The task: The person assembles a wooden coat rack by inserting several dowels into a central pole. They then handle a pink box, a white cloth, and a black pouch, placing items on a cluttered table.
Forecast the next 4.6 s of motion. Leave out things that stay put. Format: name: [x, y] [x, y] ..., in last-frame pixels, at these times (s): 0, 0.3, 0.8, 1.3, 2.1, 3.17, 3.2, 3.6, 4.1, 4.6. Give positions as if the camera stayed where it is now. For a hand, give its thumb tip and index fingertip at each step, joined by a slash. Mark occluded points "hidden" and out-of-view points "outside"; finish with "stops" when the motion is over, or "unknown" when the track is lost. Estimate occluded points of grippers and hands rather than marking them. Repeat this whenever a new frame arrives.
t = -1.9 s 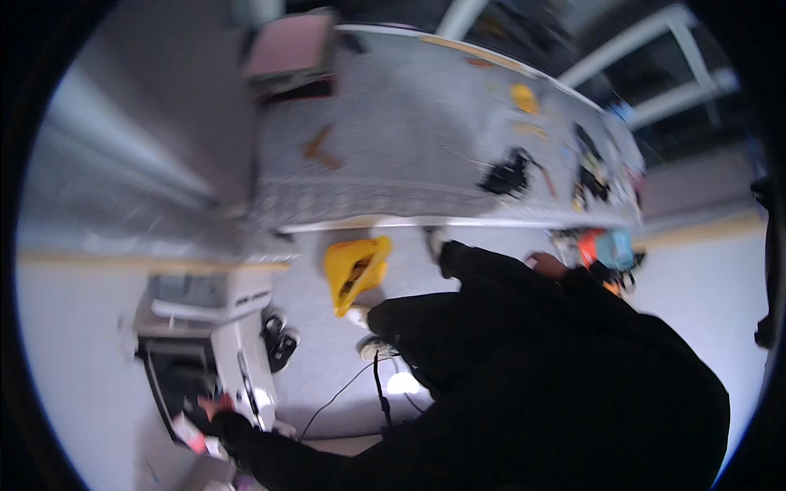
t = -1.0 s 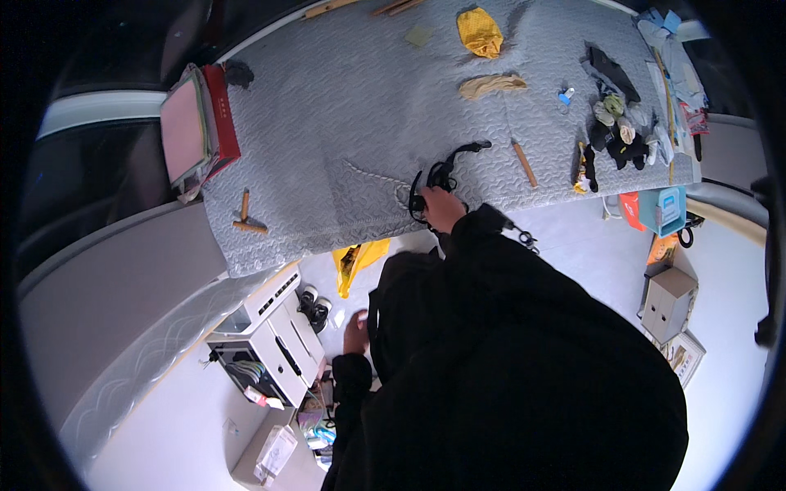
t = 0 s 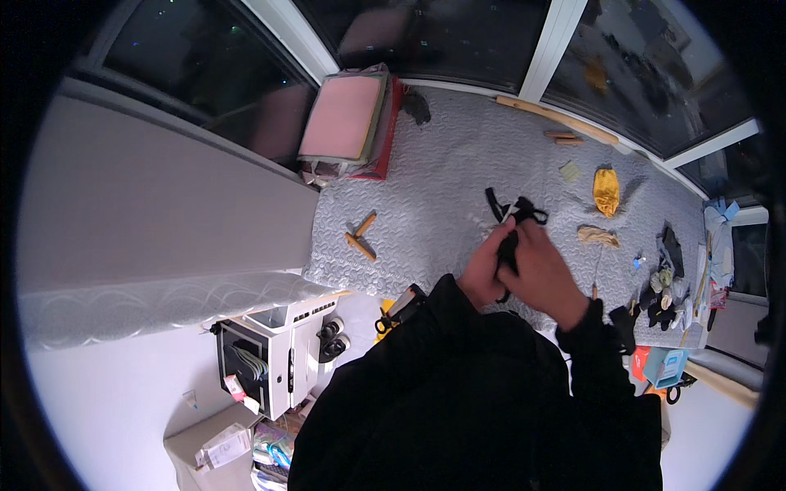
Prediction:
bundle of black and white cords: [516, 227] [482, 209] [337, 113] stops
long wooden pole with holes: [559, 119] [559, 119] [559, 119] [559, 119] [559, 119] [559, 119] [559, 119] [572, 122] [593, 127] [663, 170]
short wooden dowel: [365, 225] [365, 225] [365, 225] [366, 226] [545, 139] [589, 187] [591, 187] [582, 176] [599, 192] [629, 243]
short wooden dowel: [361, 247] [361, 247] [361, 247] [358, 223] [537, 143] [520, 206] stops
short wooden dowel: [561, 134] [561, 134] [561, 134] [561, 134] [561, 134] [575, 194] stops
left hand: [496, 221]/[533, 229] [462, 196]/[475, 195] [320, 162]/[296, 164] [360, 247]/[350, 247] [523, 159]/[520, 150] [548, 182]/[546, 166] [541, 163]/[539, 148] [505, 123]/[503, 110] [521, 141]/[520, 155] [544, 207]/[554, 226]
right hand: [511, 266]/[513, 235] [529, 258]/[532, 218] [530, 278]/[533, 263] [525, 294]/[526, 285] [544, 264]/[539, 280] [562, 196]/[553, 200] [563, 195]/[555, 201] [572, 197]/[576, 201] [589, 217]/[585, 219] [614, 266]/[614, 254]

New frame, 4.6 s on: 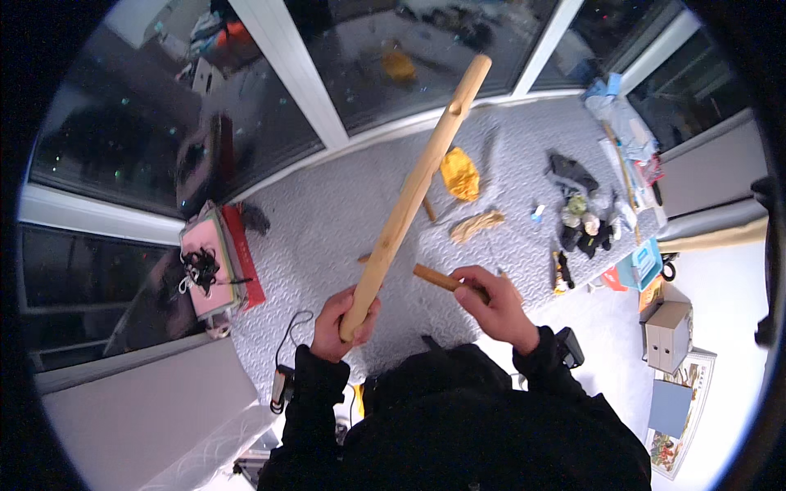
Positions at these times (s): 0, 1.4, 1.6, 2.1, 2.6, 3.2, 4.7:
long wooden pole with holes: [415, 190] [462, 232] [406, 265] [433, 313] [404, 323] [400, 323] [326, 351]
short wooden dowel: [442, 281] [517, 290] [447, 364] [429, 383] [456, 351] [462, 342] [374, 350]
short wooden dowel: [511, 286] [511, 286] [511, 286] [511, 286] [504, 268] [473, 263] [319, 291]
left hand: [348, 293]/[380, 291] [360, 385]/[368, 365] [385, 365]/[391, 324] [394, 353]/[391, 363] [394, 345]/[406, 345] [410, 350]/[400, 323] [346, 368]/[326, 355]
right hand: [459, 293]/[456, 278] [528, 285]/[527, 288] [454, 349]/[456, 333] [421, 378]/[432, 364] [491, 280]/[494, 280] [491, 281]/[484, 268] [405, 248]/[401, 245]

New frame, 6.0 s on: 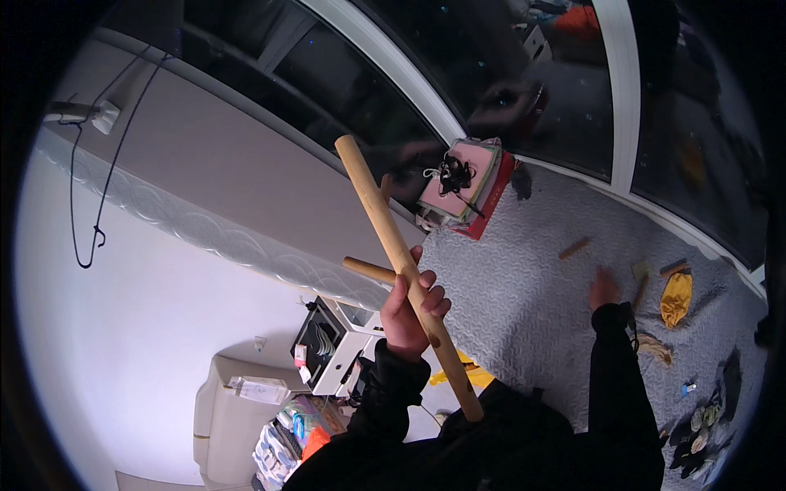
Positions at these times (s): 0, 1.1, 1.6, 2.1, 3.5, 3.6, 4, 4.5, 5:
long wooden pole with holes: [403, 264] [441, 239] [502, 268] [611, 320] [437, 242] [429, 232] [449, 257] [477, 277] [563, 285]
short wooden dowel: [370, 270] [403, 232] [476, 260] [568, 385] hidden hidden hidden [444, 209] [545, 249]
short wooden dowel: [574, 248] [556, 283] [531, 348] hidden [405, 255] [394, 240] [408, 246] [427, 274] [477, 331]
short wooden dowel: [386, 188] [402, 161] [426, 234] [647, 288] [450, 147] [421, 138] [438, 199] [509, 276] [703, 376]
short wooden dowel: [640, 290] [640, 290] [640, 290] [640, 290] [640, 290] [637, 285] [550, 324] [496, 411] hidden
left hand: [396, 277]/[417, 249] [438, 244]/[449, 231] [511, 291]/[509, 247] [557, 374]/[577, 316] [433, 265]/[447, 250] [423, 249]/[440, 231] [426, 246]/[454, 238] [460, 297]/[489, 284] [508, 367]/[520, 319]
right hand: [597, 281]/[598, 266] [562, 295]/[563, 289] [545, 364]/[548, 351] [543, 394]/[549, 384] [633, 303]/[639, 303] [636, 298]/[641, 300] [574, 333]/[571, 323] [520, 394]/[528, 385] [487, 414]/[499, 405]

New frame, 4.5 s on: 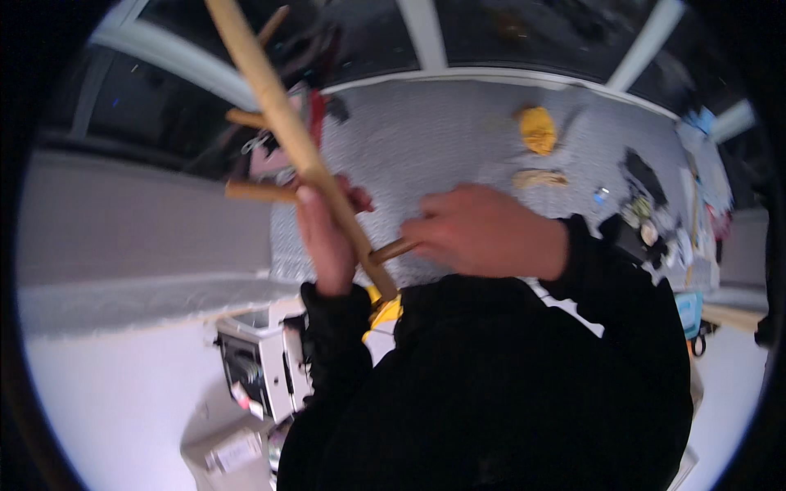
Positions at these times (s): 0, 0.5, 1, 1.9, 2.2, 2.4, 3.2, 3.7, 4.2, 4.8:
long wooden pole with holes: [309, 166] [396, 121] [420, 107] [336, 198] [330, 160] [329, 134] [337, 124] [334, 132] [357, 161] [371, 196]
short wooden dowel: [247, 118] [356, 94] [371, 74] [294, 188] [257, 151] [256, 139] [366, 82] [301, 157] [281, 122] [290, 169]
short wooden dowel: [260, 191] [336, 210] [364, 210] [285, 211] [302, 174] [346, 149] [401, 139] [425, 150] [398, 135] [363, 156]
short wooden dowel: [273, 25] [454, 23] [387, 58] [280, 142] [245, 83] [241, 84] [230, 87] [215, 105] [224, 108] [277, 180]
short wooden dowel: [395, 249] hidden hidden [348, 196] [415, 185] [437, 184] [431, 234] [438, 194] [437, 202] [447, 207]
left hand: [301, 191]/[327, 171] [388, 224]/[376, 182] [397, 218]/[377, 170] [312, 185]/[325, 171] [355, 180]/[315, 152] [379, 186]/[330, 148] [413, 194]/[397, 159] [403, 197]/[387, 160] [393, 190]/[364, 157] [365, 197]/[363, 180]
right hand: [426, 253]/[429, 242] [412, 301]/[419, 287] [387, 271]/[403, 278] [430, 285]/[423, 274] [440, 252]/[424, 229] [455, 237]/[436, 225] [474, 218]/[462, 240] [473, 223]/[453, 229] [473, 231]/[450, 236] [484, 257]/[452, 241]

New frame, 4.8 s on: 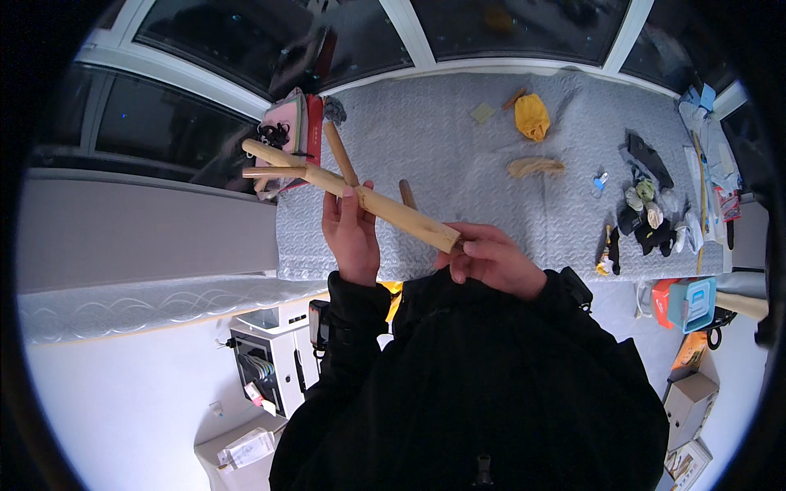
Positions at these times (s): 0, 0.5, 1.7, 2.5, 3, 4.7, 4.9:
long wooden pole with holes: [350, 191] [320, 177] [298, 152] [306, 151] [337, 176] [330, 134] [319, 116]
short wooden dowel: [273, 172] [244, 184] [270, 174] [308, 205] [348, 202] [342, 121] [333, 119]
short wooden dowel: [340, 153] [342, 155] [389, 179] [400, 194] [414, 206] [352, 154] [342, 151]
short wooden dowel: [262, 183] [194, 177] hidden [240, 138] [286, 148] [325, 105] [321, 106]
short wooden dowel: [407, 194] [397, 187] [381, 179] [413, 180] [407, 226] hidden hidden
short wooden dowel: [513, 99] [513, 99] [510, 104] [417, 154] [437, 227] [486, 298] [482, 274]
left hand: [346, 192]/[346, 177] [356, 199]/[318, 182] [385, 207]/[374, 193] [392, 214]/[367, 169] [401, 234]/[380, 200] [353, 179]/[339, 165] [351, 173]/[337, 161]
right hand: [464, 245]/[434, 231] [464, 240]/[455, 234] [507, 126]/[508, 120] [454, 192]/[448, 172] [461, 231]/[456, 220] [500, 307]/[506, 308] [496, 283]/[501, 284]

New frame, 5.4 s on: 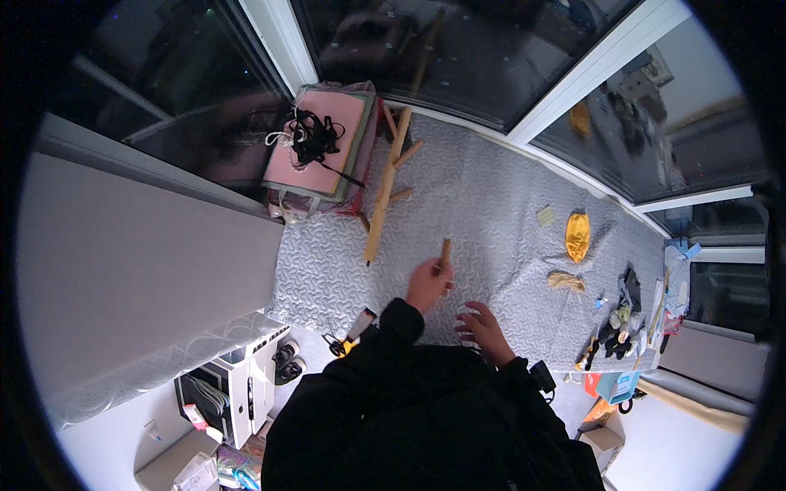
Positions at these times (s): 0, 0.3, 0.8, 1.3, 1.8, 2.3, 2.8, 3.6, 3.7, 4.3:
short wooden dowel: [445, 257] [390, 177] [388, 167] [390, 162] hidden hidden hidden hidden hidden hidden
left hand: [449, 265]/[448, 271] [389, 189]/[385, 183] [388, 182]/[383, 166] [386, 173]/[384, 161] [396, 149]/[389, 148] [393, 123]/[383, 120] [375, 165]/[369, 159] [393, 122]/[384, 115] [394, 121]/[384, 113] [383, 113]/[377, 101]
right hand: [467, 316]/[465, 310] [489, 334]/[487, 331] [486, 347]/[483, 346] [489, 346]/[485, 345] [493, 349]/[490, 349] [490, 352]/[488, 349] [483, 353]/[478, 355] [480, 357]/[476, 357] [480, 355]/[475, 355] [484, 350]/[480, 350]

